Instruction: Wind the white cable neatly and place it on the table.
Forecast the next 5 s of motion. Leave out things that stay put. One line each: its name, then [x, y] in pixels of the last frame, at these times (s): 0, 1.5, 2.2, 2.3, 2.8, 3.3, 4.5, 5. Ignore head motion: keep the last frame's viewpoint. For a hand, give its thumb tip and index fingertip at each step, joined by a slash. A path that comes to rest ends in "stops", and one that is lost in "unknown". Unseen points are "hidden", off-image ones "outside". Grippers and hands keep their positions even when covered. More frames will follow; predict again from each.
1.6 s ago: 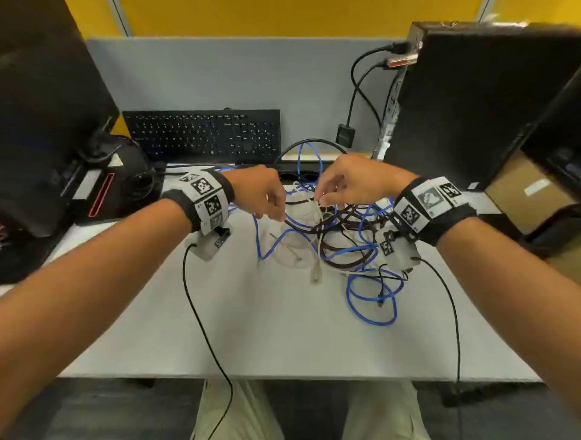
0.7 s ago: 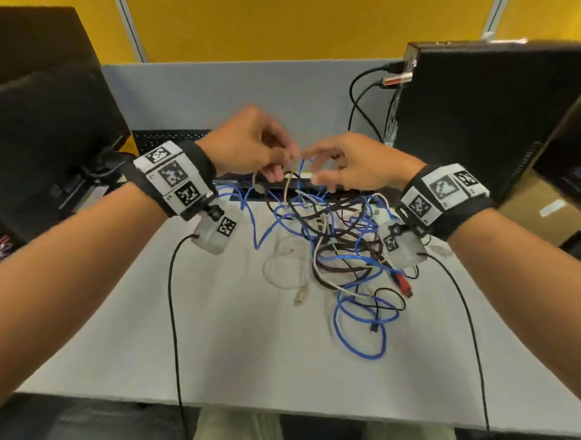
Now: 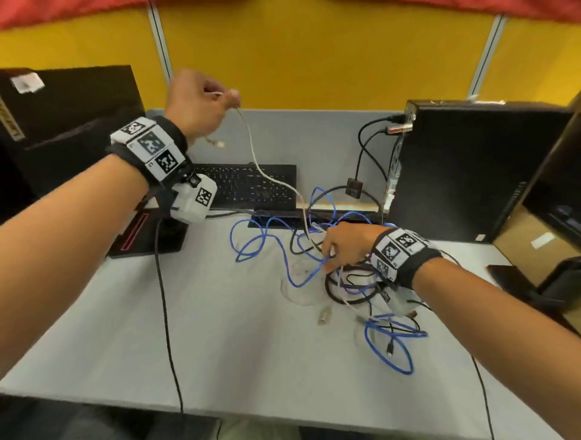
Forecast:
thin white cable: [261, 171] [270, 146] [291, 160] [286, 158] [311, 144] [319, 127] [339, 121] [341, 136]
long blue cable: [313, 263] [313, 263] [321, 243] [322, 241] [321, 207] [318, 226] [321, 230] [320, 234]
left hand: [242, 89]/[240, 101] [240, 118]/[240, 132] [271, 135]/[262, 150] [259, 128]/[253, 142] [259, 157]/[243, 178] [325, 198]/[299, 198] [332, 204]/[316, 194] [320, 206]/[308, 191]
right hand: [320, 269]/[326, 261] [303, 197]/[287, 188] [319, 210]/[318, 218] [327, 213]/[320, 220] [360, 131]/[348, 134] [323, 162]/[326, 162] [347, 152]/[348, 156] [326, 197]/[332, 204]

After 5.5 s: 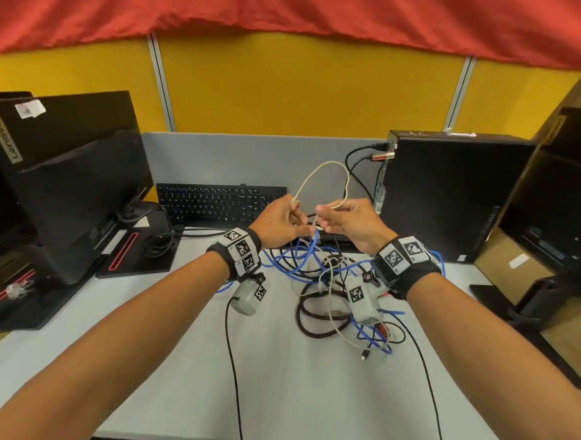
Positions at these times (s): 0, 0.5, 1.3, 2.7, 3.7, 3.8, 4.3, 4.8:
thin white cable: [324, 164] [321, 163] [281, 220] [269, 205] [294, 218] [292, 217] [289, 219] [288, 221]
long blue cable: [302, 254] [296, 278] stops
left hand: [313, 230]/[296, 215] [302, 205]/[291, 214] [276, 198]/[278, 220] [253, 180]/[250, 197] [277, 203]/[284, 216] [276, 201]/[284, 213] [276, 202]/[289, 213] [277, 204]/[293, 215]
right hand: [318, 210]/[317, 214] [330, 212]/[332, 221] [304, 192]/[302, 198] [294, 219]/[295, 227] [298, 209]/[289, 220] [299, 210]/[286, 217] [295, 206]/[275, 225] [303, 206]/[285, 226]

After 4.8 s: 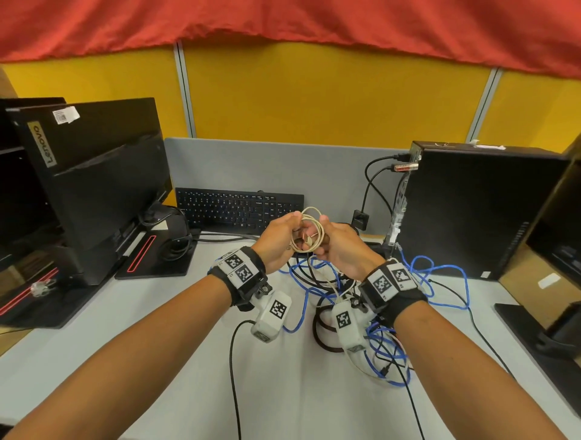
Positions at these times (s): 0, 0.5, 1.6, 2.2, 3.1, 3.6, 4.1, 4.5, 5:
thin white cable: [308, 230] [308, 227] [296, 222] [291, 228] [298, 235] [304, 247] [302, 245] [311, 244] [310, 233]
left hand: [297, 214]/[313, 225] [300, 209]/[318, 218] [284, 206]/[303, 215] [279, 213]/[292, 220] [293, 218]/[294, 231] [304, 241]/[309, 242] [297, 241]/[301, 243] [305, 238]/[308, 237] [300, 227]/[305, 222]
right hand: [323, 216]/[305, 236] [316, 206]/[316, 242] [303, 238]/[301, 235] [308, 250]/[300, 238] [309, 250]/[296, 251] [310, 242]/[311, 250] [314, 227]/[312, 233] [324, 226]/[314, 224] [315, 231]/[310, 228]

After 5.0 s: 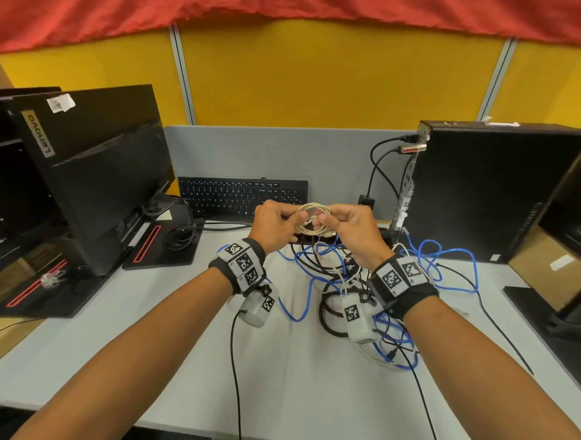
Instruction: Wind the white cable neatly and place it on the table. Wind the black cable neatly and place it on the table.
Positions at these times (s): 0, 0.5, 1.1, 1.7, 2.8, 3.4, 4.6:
thin white cable: [314, 219] [309, 217] [310, 229] [274, 237] hidden hidden hidden
thin black cable: hidden hidden hidden hidden hidden [339, 256] [346, 226]
left hand: [305, 212]/[309, 208] [297, 210]/[301, 211] [300, 226]/[309, 209] [267, 231]/[272, 234] [223, 238]/[216, 242] [323, 241]/[323, 246] [329, 203]/[333, 207]
right hand: [320, 217]/[315, 214] [313, 214]/[313, 230] [317, 233]/[316, 232] [287, 235]/[282, 224] [290, 264]/[290, 256] [368, 250]/[360, 254] [363, 247]/[363, 234]

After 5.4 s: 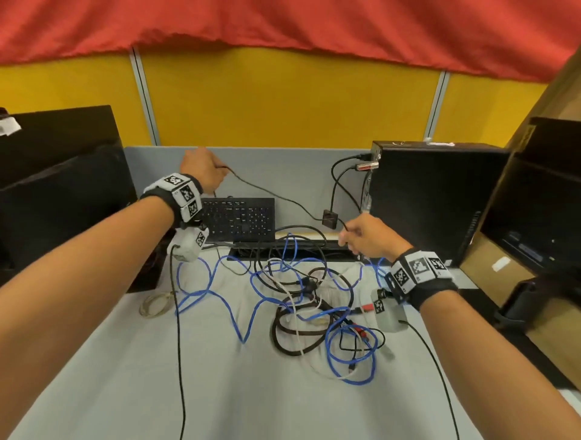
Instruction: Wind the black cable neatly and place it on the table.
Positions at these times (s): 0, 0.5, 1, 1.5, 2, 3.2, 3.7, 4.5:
thin black cable: [277, 196] [300, 218] [288, 227] [284, 231] [254, 252] [235, 224] [269, 232] [254, 260]
left hand: [228, 170]/[226, 171] [284, 219]/[287, 211] [257, 234]/[270, 223] [285, 235]/[278, 247] [252, 207]/[257, 211] [234, 196]/[238, 207] [260, 227]/[260, 253] [253, 220]/[255, 236]
right hand: [345, 235]/[350, 246] [297, 227]/[298, 233] [308, 228]/[305, 226] [292, 228]/[281, 224] [258, 255]/[268, 267] [284, 233]/[274, 229] [281, 217]/[279, 219] [260, 263]/[256, 270]

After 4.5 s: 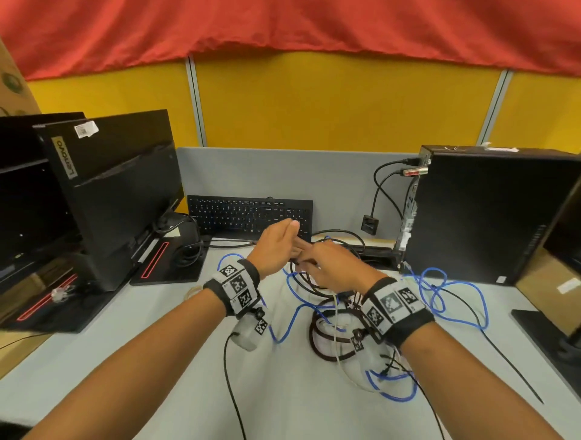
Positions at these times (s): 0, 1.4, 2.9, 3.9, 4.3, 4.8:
thin black cable: [294, 261] [316, 238] [310, 237] [309, 241] [298, 232] [241, 207]
left hand: [296, 222]/[297, 237] [304, 219]/[307, 239] [299, 232]/[297, 250] [294, 225]/[300, 238] [284, 213]/[279, 234] [223, 186]/[229, 200]
right hand: [299, 265]/[295, 272] [314, 234]/[314, 245] [328, 225]/[336, 239] [305, 252]/[304, 243] [330, 247]/[333, 255] [361, 279]/[362, 285]

